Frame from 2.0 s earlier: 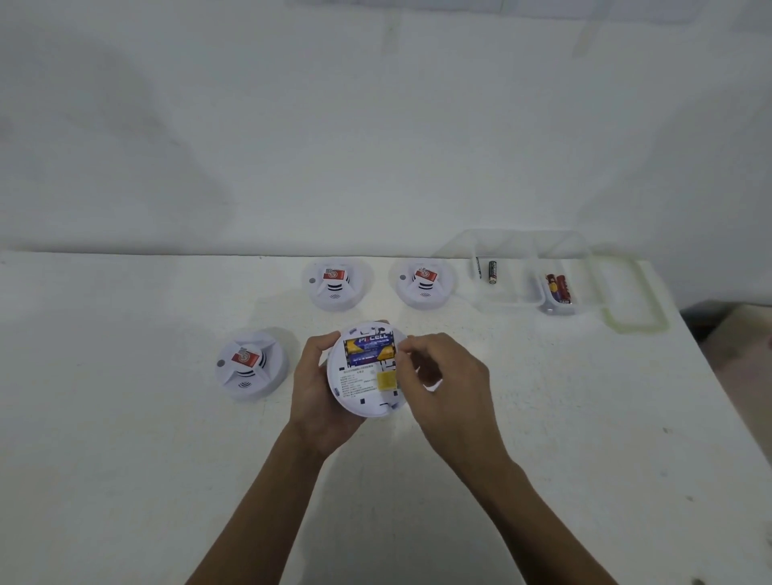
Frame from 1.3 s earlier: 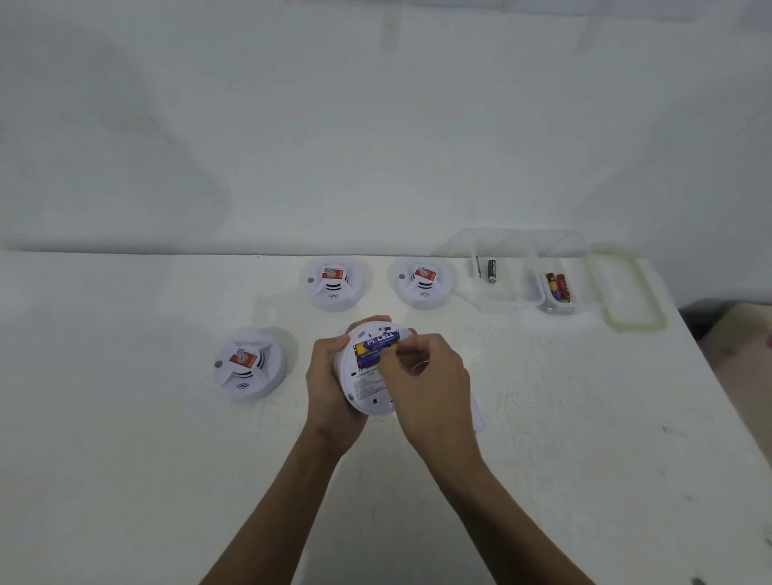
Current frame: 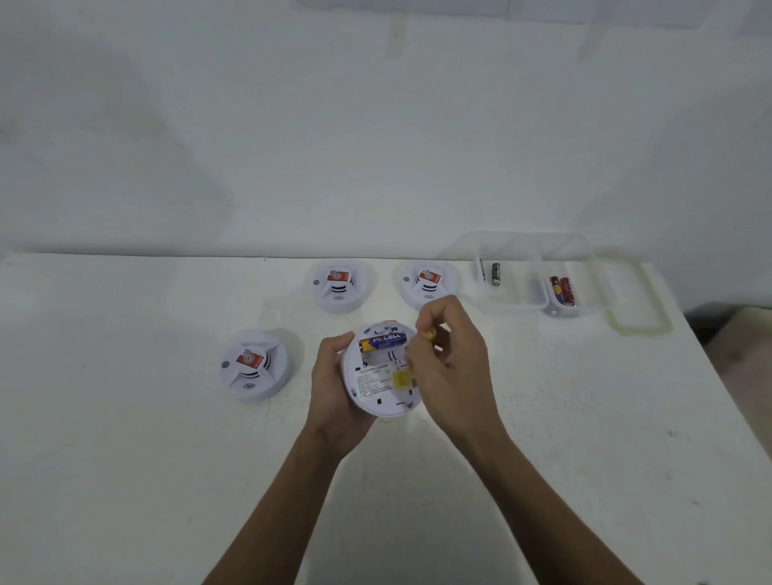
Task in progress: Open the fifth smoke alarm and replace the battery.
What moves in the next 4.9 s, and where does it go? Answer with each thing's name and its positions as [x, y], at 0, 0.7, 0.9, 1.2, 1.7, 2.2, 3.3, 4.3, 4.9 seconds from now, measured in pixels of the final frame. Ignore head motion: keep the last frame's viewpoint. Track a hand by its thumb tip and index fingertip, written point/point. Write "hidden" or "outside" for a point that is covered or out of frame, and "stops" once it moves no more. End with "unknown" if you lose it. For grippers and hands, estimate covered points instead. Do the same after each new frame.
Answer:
white round smoke alarm: [384, 369] [392, 388] [395, 391] [399, 391] [399, 381] [401, 371] [392, 370] stops
blue and yellow battery: [431, 337] hidden hidden hidden [502, 287] [564, 285] hidden hidden hidden
blue and yellow battery: [382, 341] hidden hidden hidden [488, 311] [568, 294] hidden hidden hidden
black Eveready battery: [496, 274] [496, 274] [496, 274] [496, 274] [496, 274] [496, 274] [498, 264] [502, 254] [486, 284]
black Eveready battery: [482, 270] [482, 270] [482, 270] [482, 270] [482, 270] [482, 270] [482, 270] hidden [496, 307]
left hand: [351, 338]/[393, 333] [354, 342]/[395, 346] [358, 343]/[402, 347] [364, 343]/[407, 347] [379, 343]/[421, 345] [383, 334]/[427, 338] [372, 333]/[415, 338] [364, 336]/[407, 340] [372, 334]/[412, 334]
right hand: [414, 333]/[415, 334] [383, 365]/[363, 356] [391, 365]/[366, 360] [392, 367]/[378, 359] [486, 302]/[484, 294] [570, 275]/[564, 274] [495, 272]/[482, 253] [503, 262]/[504, 256] [475, 287]/[464, 285]

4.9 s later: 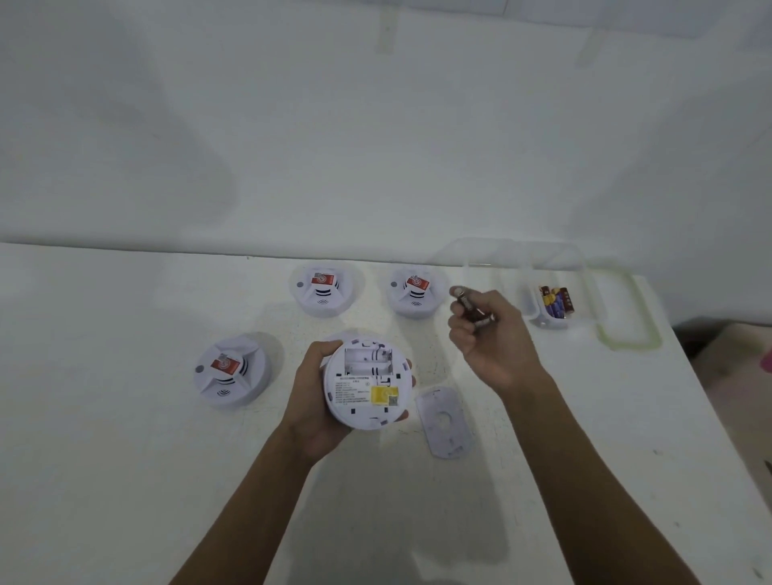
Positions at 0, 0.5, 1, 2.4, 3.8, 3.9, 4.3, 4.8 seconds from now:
black Eveready battery: [468, 305] [406, 354] hidden [357, 380] [350, 376] [351, 377] [352, 377] [345, 385]
black Eveready battery: [482, 321] [445, 366] [407, 395] [412, 361] [360, 353] [362, 354] [361, 355] [353, 359]
left hand: [351, 347]/[394, 347] [347, 348]/[386, 346] [341, 351]/[379, 356] [346, 354]/[385, 355] [337, 351]/[362, 357] [337, 352]/[363, 357] [337, 344]/[384, 343] [335, 352]/[385, 348]
right hand: [462, 298]/[450, 296] [407, 355]/[409, 329] [376, 372]/[367, 351] [368, 358]/[400, 365] [379, 374]/[385, 362] [378, 375]/[386, 364] [428, 369]/[423, 359] [418, 418]/[453, 398]

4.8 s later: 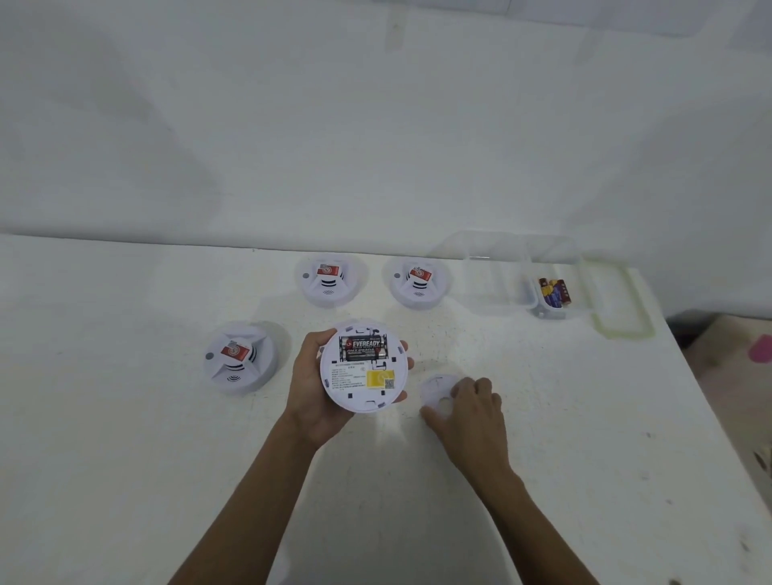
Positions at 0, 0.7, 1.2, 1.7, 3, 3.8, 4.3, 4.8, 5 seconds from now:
white round smoke alarm: [364, 365] [362, 367] [363, 367] [367, 370] [369, 367] [361, 361] [391, 350] stops
white mounting plate: [442, 398] [457, 384] [418, 356] [377, 368] [371, 363] [363, 360] hidden hidden hidden
left hand: [347, 333]/[393, 331] [340, 334]/[387, 331] [336, 336]/[377, 329] [346, 335]/[377, 332] [339, 337]/[371, 331] [332, 332]/[378, 324] [361, 333]/[366, 314] stops
right hand: [422, 401]/[456, 383] [448, 379]/[456, 392] [394, 362]/[424, 357] [345, 378]/[382, 341] [334, 369]/[362, 354] [383, 363]/[381, 345] [417, 351]/[409, 335] [432, 349]/[415, 333] [427, 351]/[414, 331]

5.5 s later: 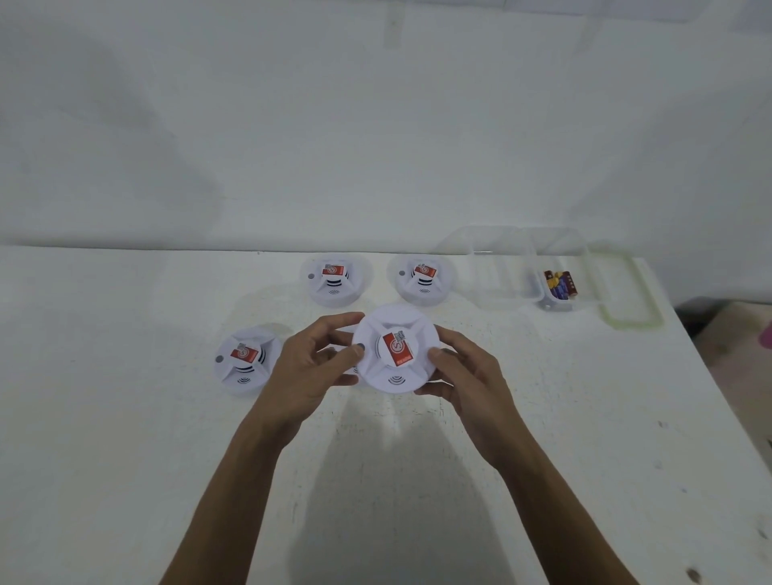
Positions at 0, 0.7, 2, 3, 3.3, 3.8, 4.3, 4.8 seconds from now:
white round smoke alarm: [396, 349] [394, 351] [395, 350] [395, 351] [397, 350] [396, 349] [381, 341] [293, 297]
left hand: [361, 342]/[363, 314] [359, 344]/[363, 317] [361, 349]/[364, 319] [363, 349]/[364, 320] [363, 348]/[367, 319] [363, 347]/[365, 316] [348, 341]/[347, 310] [255, 299]/[256, 288]
right hand: [432, 349]/[418, 328] [430, 352]/[417, 330] [430, 354]/[419, 332] [428, 354]/[418, 330] [430, 353]/[420, 330] [427, 352]/[418, 328] [411, 342]/[414, 325] [326, 298]/[315, 283]

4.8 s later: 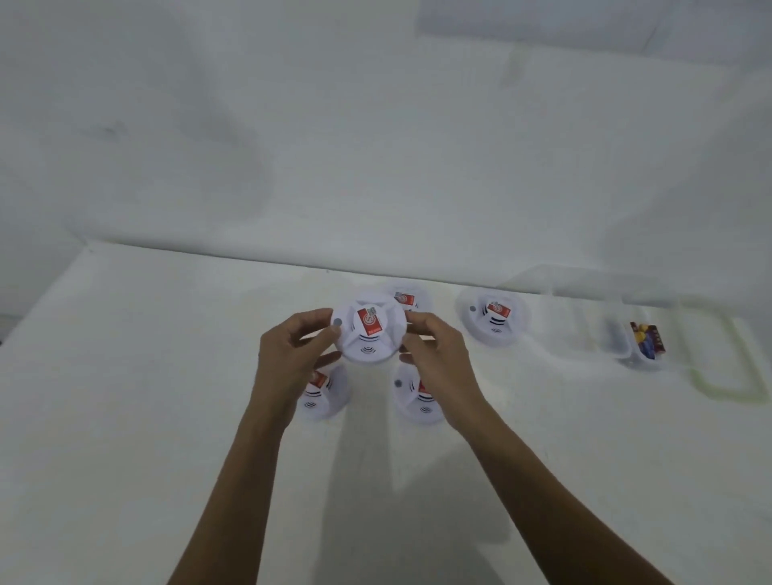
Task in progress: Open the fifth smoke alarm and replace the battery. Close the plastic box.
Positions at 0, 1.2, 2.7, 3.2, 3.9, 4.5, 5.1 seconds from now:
white round smoke alarm: [369, 327] [305, 304] stops
clear plastic box: [584, 314] [584, 314] [583, 317] [571, 345] [565, 463] [546, 484] [536, 485]
clear lid with green rim: [720, 351] [720, 351] [717, 352] [758, 362] [720, 389] [548, 472] [534, 476]
left hand: [336, 328]/[336, 316] [292, 292]/[292, 278] [583, 350]/[552, 332] [551, 373]/[540, 356] [509, 430]/[528, 428] [479, 432]/[495, 434] [467, 443]/[475, 422]
right hand: [405, 334]/[394, 316] [364, 309]/[357, 295] [759, 391]/outside outside [749, 472]/[747, 451] [649, 528]/[628, 494] [608, 524]/[604, 486]

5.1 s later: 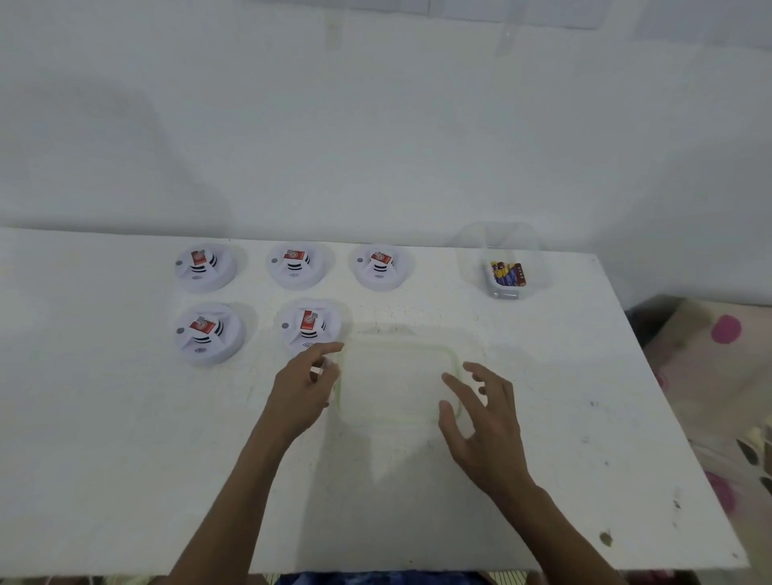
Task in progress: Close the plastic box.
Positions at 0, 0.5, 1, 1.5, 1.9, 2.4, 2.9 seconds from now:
clear plastic box: [397, 388] [397, 390] [397, 389] [401, 381] [403, 380] [404, 378] [441, 328]
clear lid with green rim: [397, 382] [398, 382] [398, 383] [401, 376] [403, 375] [404, 373] [442, 322]
left hand: [331, 356]/[342, 341] [337, 365]/[336, 355] [374, 391]/[347, 353] [354, 371]/[354, 352] [372, 373]/[362, 362] [402, 427]/[373, 352] [434, 372]/[416, 309]
right hand: [442, 404]/[444, 378] [437, 395]/[439, 375] [435, 390]/[444, 345] [426, 381]/[447, 380] [429, 376]/[437, 370] [412, 406]/[433, 357] [455, 380]/[462, 339]

